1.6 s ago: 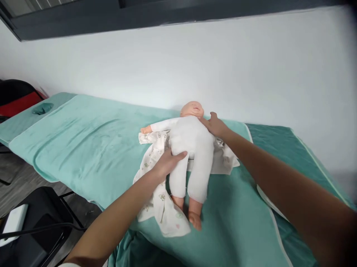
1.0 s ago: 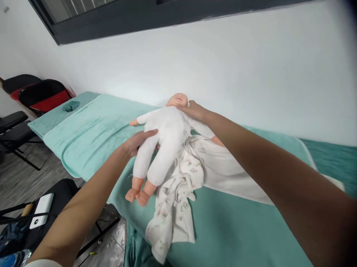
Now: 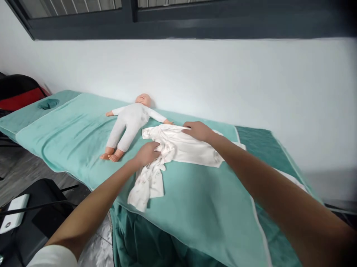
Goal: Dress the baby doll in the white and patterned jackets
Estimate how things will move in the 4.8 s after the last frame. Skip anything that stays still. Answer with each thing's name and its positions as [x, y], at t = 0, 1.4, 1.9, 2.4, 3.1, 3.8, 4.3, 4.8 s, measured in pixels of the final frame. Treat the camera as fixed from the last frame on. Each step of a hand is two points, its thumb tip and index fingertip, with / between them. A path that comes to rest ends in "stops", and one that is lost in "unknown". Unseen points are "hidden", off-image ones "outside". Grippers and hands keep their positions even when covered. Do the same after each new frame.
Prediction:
cream baby clothes with faint print: [165, 152] [103, 175] [27, 208] [30, 224] [45, 207] stops
white baby jacket with teal print: [290, 180] [290, 180] [290, 180] [290, 180] [268, 191] [227, 180] [215, 172] [223, 180]
white baby pants with teal print: hidden [280, 190] [280, 190] [280, 190] [272, 176] [234, 171] [245, 185] [296, 223]
left hand: [163, 153]/[163, 152] [89, 180]/[82, 170] [36, 210]/[25, 209] [72, 200]/[53, 189] [234, 181]/[227, 159] [217, 161]/[211, 153] [195, 150]/[190, 149] [200, 157]/[194, 153]
right hand: [184, 132]/[184, 132] [137, 182]/[134, 170] [174, 183]/[170, 178] [205, 206]/[201, 194] [279, 174]/[272, 163] [252, 158]/[262, 151] [242, 183]/[250, 180] [311, 196]/[328, 192]

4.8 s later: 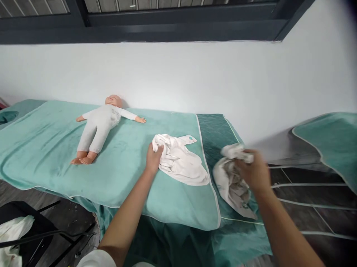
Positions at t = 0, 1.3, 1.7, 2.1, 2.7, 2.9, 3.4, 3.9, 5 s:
white baby jacket with teal print: [180, 160] [168, 145] [167, 157] [163, 152] [163, 151] [162, 150] [161, 147] [163, 149] [160, 152]
left hand: [163, 146]/[159, 143] [119, 131]/[119, 135] [131, 132]/[125, 135] [148, 142]/[150, 139] [152, 133]/[148, 124] [153, 132]/[147, 125] [153, 147]/[150, 140] [147, 160]/[145, 166] [138, 154]/[137, 162]
right hand: [237, 158]/[246, 153] [207, 131]/[204, 134] [190, 135]/[193, 133] [162, 142]/[163, 136] [160, 135]/[165, 125] [161, 134]/[166, 127] [162, 146]/[163, 139] [173, 158]/[180, 165] [183, 133]/[184, 127]

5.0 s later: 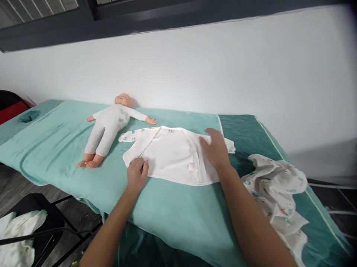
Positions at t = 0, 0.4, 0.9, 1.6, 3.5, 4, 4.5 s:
baby doll with white cloth body: [113, 120] [113, 120] [113, 120] [137, 126] [174, 143] stops
white baby jacket with teal print: [172, 156] [171, 153] [181, 160] stops
left hand: [146, 161]/[144, 171] [135, 160]/[137, 170] [91, 135]/[93, 135] [122, 127]/[129, 137] unknown
right hand: [201, 138]/[203, 130] [177, 147]/[178, 139] [127, 110]/[135, 107] [144, 104]/[154, 104] unknown

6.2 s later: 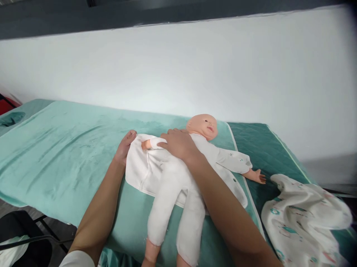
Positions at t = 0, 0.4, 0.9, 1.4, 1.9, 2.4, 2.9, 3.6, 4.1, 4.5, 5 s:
baby doll with white cloth body: [181, 169] [182, 168] [186, 162] [182, 160] [177, 159] [179, 159] [179, 159] [174, 158] [169, 157] [176, 165] [176, 165]
white baby jacket with teal print: [146, 168] [150, 166] [150, 162] [150, 161] [158, 158] [165, 164] [161, 150] [198, 173] [204, 173] [186, 162] [180, 161]
left hand: [139, 133]/[135, 137] [157, 141]/[154, 144] [157, 143]/[157, 144] [158, 136]/[156, 139] [160, 143]/[165, 143] [172, 141]/[177, 139] [219, 153]/[220, 151] [208, 148]/[213, 146] [206, 149]/[204, 148] [202, 134]/[200, 136] [180, 130]/[185, 130]
right hand: [160, 142]/[163, 141] [164, 140]/[163, 137] [211, 151]/[213, 146] [200, 147]/[206, 136] [192, 149]/[196, 136] [220, 147]/[214, 144] [241, 160]/[236, 151] [241, 151]/[234, 154] [253, 148]/[225, 148] [198, 171]/[193, 151] [205, 163]/[202, 156]

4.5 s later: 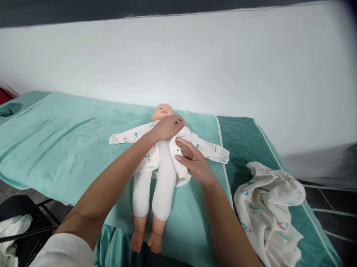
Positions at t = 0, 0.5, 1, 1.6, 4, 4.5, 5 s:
white baby jacket with teal print: [174, 152] [168, 150] [166, 150] [163, 148] [166, 142] stops
left hand: [185, 124]/[184, 126] [167, 120]/[171, 121] [160, 121]/[168, 116] [129, 177]/[131, 170] [117, 125]/[119, 124] [118, 126]/[112, 121] [137, 151]/[139, 145]
right hand: [177, 155]/[175, 139] [184, 149]/[181, 143] [182, 152]/[178, 150] [179, 154]/[180, 162] [218, 147]/[225, 134] unknown

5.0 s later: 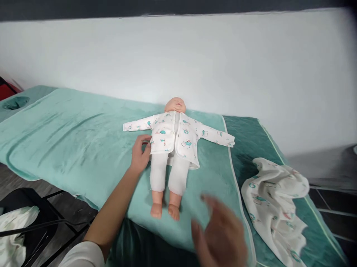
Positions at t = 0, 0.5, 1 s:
left hand: [149, 144]/[151, 138] [149, 154]/[151, 150] [148, 136]/[150, 138]
right hand: [195, 216]/[210, 204] [200, 165]/[200, 151] [199, 146]/[195, 148]

